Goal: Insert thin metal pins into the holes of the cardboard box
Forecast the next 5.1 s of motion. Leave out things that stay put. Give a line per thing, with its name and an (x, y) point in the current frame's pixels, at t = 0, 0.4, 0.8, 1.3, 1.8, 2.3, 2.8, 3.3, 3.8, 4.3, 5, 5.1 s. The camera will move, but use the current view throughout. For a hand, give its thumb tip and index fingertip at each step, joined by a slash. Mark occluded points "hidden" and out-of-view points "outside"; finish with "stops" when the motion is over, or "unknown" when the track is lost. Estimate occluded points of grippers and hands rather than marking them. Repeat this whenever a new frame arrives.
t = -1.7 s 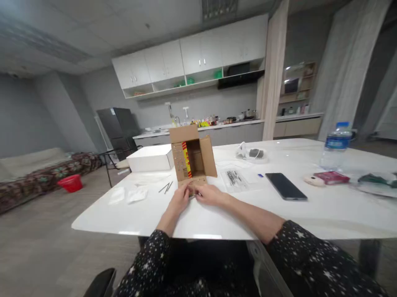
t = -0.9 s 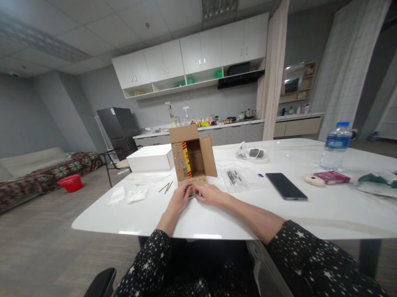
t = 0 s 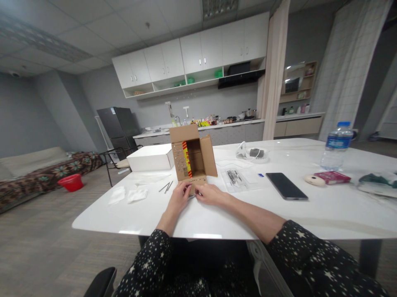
left hand: (190, 186)/(192, 186) (190, 187)/(192, 186) (191, 188)/(193, 187) (191, 187)/(193, 188) (191, 186)/(193, 189) (191, 186)/(193, 190) (191, 186)/(193, 189) (191, 186)/(193, 189) (189, 186)/(192, 186) (187, 185)/(190, 183) (186, 183)/(188, 180) (186, 183)/(187, 179)

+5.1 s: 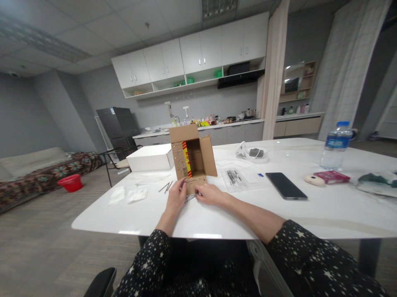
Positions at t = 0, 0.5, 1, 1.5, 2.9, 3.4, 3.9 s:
left hand: (186, 183)/(187, 179) (184, 183)/(187, 179) (184, 183)/(187, 181) (185, 184)/(188, 182) (186, 184)/(188, 182) (186, 185)/(188, 184) (189, 189)/(191, 188)

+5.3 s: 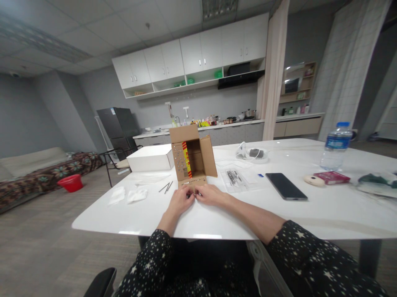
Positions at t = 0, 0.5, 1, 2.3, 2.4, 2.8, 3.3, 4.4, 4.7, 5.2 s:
left hand: (193, 194)/(193, 197) (193, 194)/(193, 196) (192, 193)/(192, 195) (193, 196)/(192, 197) (193, 196)/(192, 197) (192, 194)/(192, 196) (193, 193)/(192, 195) (188, 188)/(190, 187) stops

